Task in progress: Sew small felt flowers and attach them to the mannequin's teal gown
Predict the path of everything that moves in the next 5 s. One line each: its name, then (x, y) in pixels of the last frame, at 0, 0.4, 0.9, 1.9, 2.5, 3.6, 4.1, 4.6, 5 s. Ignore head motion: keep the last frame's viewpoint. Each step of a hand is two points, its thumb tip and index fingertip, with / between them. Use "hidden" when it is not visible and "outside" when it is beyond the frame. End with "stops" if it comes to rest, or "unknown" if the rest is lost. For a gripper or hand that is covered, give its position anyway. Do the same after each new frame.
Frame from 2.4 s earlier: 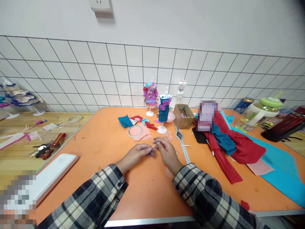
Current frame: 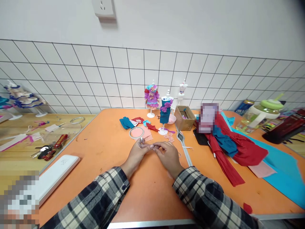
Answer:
sheer pale pink fabric piece: (170, 175) (170, 175) (176, 161) (158, 149) (157, 150) (157, 149) (158, 149) (155, 150) (154, 152)
left hand: (154, 145)/(146, 141) (153, 144)/(147, 143) (174, 186)/(175, 183) (159, 163)/(158, 163) (159, 164)/(158, 163) (158, 164)/(158, 164) (157, 164)/(157, 164) (150, 150)/(148, 153) (148, 140)/(150, 139)
right hand: (155, 148)/(153, 145) (158, 145)/(156, 145) (170, 135)/(168, 134) (186, 146)/(185, 141) (185, 145)/(184, 145) (185, 150)/(181, 148) (175, 144)/(171, 143) (165, 151)/(164, 152) (161, 146)/(157, 143)

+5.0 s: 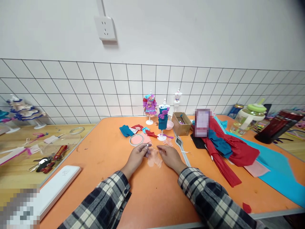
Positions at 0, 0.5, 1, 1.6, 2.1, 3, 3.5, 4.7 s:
small metal scissors: (173, 158) (173, 158) (173, 158) hidden hidden (171, 153) (169, 155) (159, 161)
sheer pale pink fabric piece: (155, 158) (155, 158) (157, 160) (157, 158) (159, 164) (152, 158) (150, 151) (151, 154)
left hand: (149, 146)/(151, 146) (157, 155)/(154, 143) (155, 161)/(156, 158) (153, 160)/(154, 154) (157, 163)/(160, 161) (155, 155)/(156, 158) (151, 149)/(152, 151) (153, 151)/(151, 157)
right hand: (161, 152)/(157, 149) (156, 159)/(153, 159) (185, 123)/(182, 119) (163, 163)/(160, 166) (163, 166)/(162, 166) (176, 156)/(172, 153) (173, 159)/(173, 160) (156, 166)/(158, 170)

